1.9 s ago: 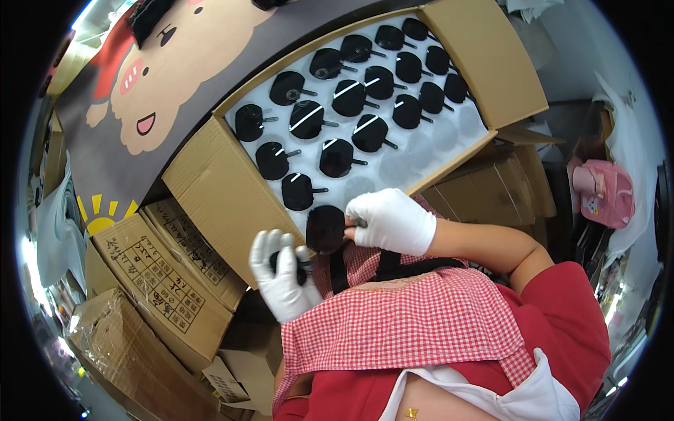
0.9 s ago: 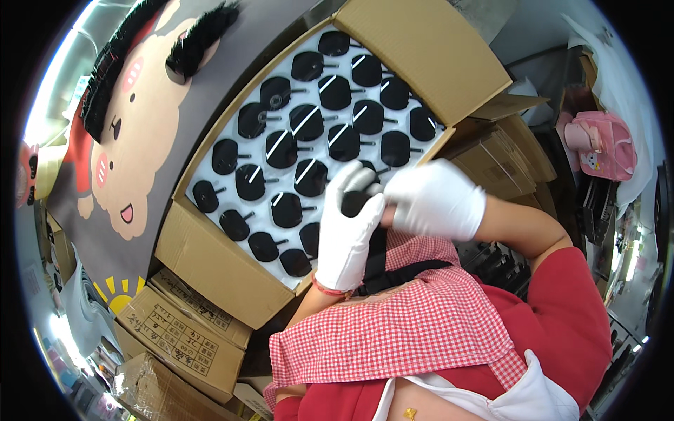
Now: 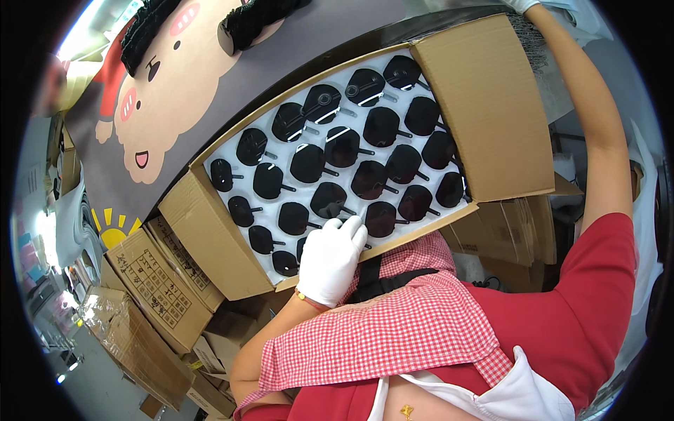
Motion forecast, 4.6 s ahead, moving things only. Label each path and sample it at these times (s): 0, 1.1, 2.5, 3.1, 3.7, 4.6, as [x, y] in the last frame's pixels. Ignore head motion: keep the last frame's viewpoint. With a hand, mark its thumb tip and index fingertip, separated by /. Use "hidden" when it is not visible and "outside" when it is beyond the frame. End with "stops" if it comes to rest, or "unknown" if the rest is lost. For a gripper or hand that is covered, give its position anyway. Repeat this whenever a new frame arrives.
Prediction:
small stack of black lenses: hidden hidden [277, 218] [255, 139] hidden hidden
thick stack of black lenses: [240, 31] [240, 31] [240, 31] [240, 31] [240, 31] [222, 58]
black lens with tab: hidden hidden hidden [249, 144] [278, 131] [278, 131]
left hand: [355, 249]/[357, 233] [321, 175]/[327, 156] [277, 218]/[259, 191] [247, 218]/[239, 189] [252, 163]/[245, 154] [228, 63]/[200, 56]

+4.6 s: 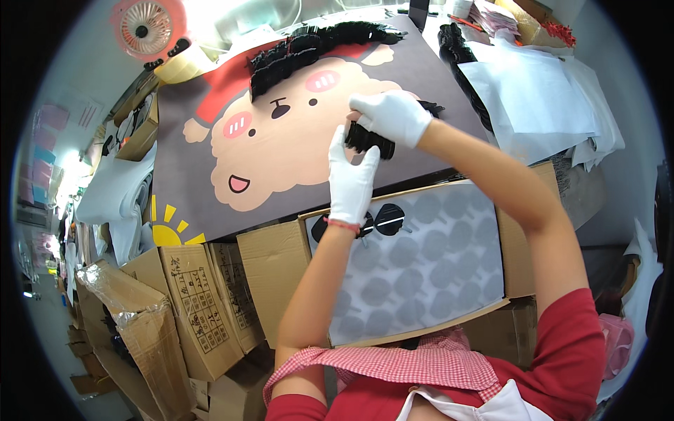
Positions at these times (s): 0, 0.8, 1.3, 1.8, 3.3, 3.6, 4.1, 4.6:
thick stack of black lenses: [369, 140] [366, 319] [347, 324] [337, 335] [385, 319] [364, 335] [347, 352] [377, 337]
left hand: [377, 149]/[346, 127] [372, 322]/[363, 290] [341, 329]/[336, 289] [322, 323]/[340, 301] [391, 323]/[381, 283] [371, 345]/[360, 304] [337, 338]/[352, 322] [375, 322]/[379, 298]
right hand: [358, 117]/[362, 112] [381, 324]/[388, 314] [363, 325]/[369, 317] [382, 268]/[388, 263] [400, 332]/[407, 316] [383, 336]/[387, 327] [446, 287]/[451, 282] [475, 292]/[488, 271]

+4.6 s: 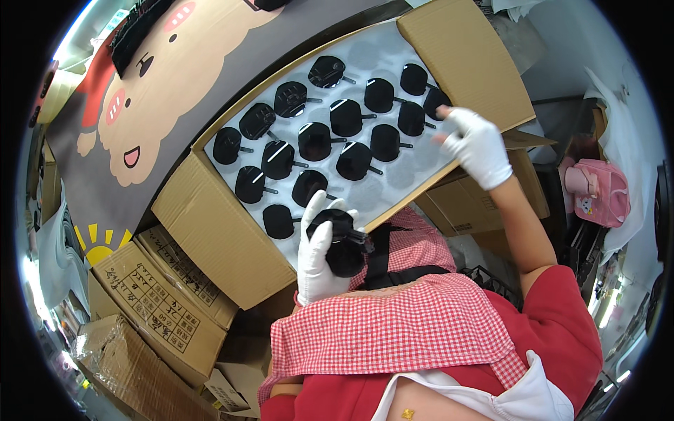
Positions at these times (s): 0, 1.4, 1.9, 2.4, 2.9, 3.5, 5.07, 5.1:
thick stack of black lenses: [339, 242] [336, 253] [385, 172] [361, 151] [382, 182] hidden [304, 207] [307, 207]
left hand: [323, 223]/[320, 195] [345, 237]/[340, 205] [398, 154]/[387, 134] [367, 126]/[353, 107] [378, 198]/[395, 175] [398, 201]/[422, 181] [294, 193]/[282, 167] [297, 194]/[286, 167]
right hand: [432, 147]/[438, 119] [472, 142]/[475, 137] [405, 179]/[406, 167] [409, 50]/[413, 46] [407, 17]/[414, 1] outside [321, 209]/[328, 194] [323, 206]/[330, 193]

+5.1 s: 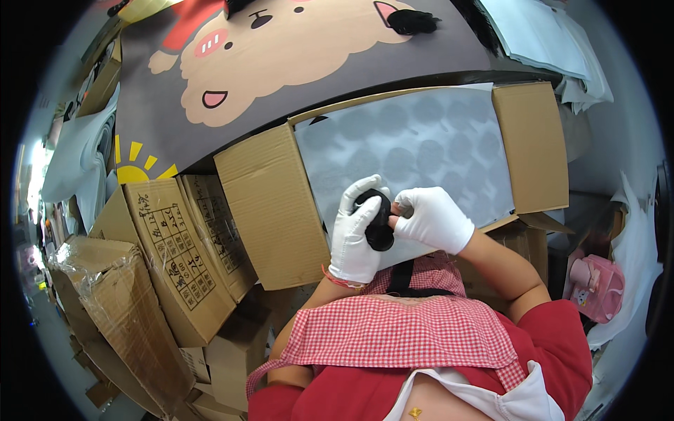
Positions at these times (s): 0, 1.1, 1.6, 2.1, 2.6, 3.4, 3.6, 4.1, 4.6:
thick stack of black lenses: [375, 218] [385, 185] [377, 216] [359, 240] [398, 217] [390, 202] [438, 189] hidden hidden
left hand: [375, 204]/[369, 176] [389, 170]/[383, 145] [382, 206]/[367, 177] [353, 216]/[359, 203] [403, 205]/[394, 179] [297, 226]/[279, 202] [356, 227]/[348, 209] [407, 135]/[409, 119] [344, 73]/[321, 42]
right hand: [388, 222]/[395, 213] [491, 121]/[495, 113] [392, 219]/[395, 211] [430, 165]/[435, 159] [494, 160]/[501, 148] [407, 214]/[413, 212] [451, 203]/[455, 199] [480, 174]/[482, 159] [409, 48]/[405, 35]

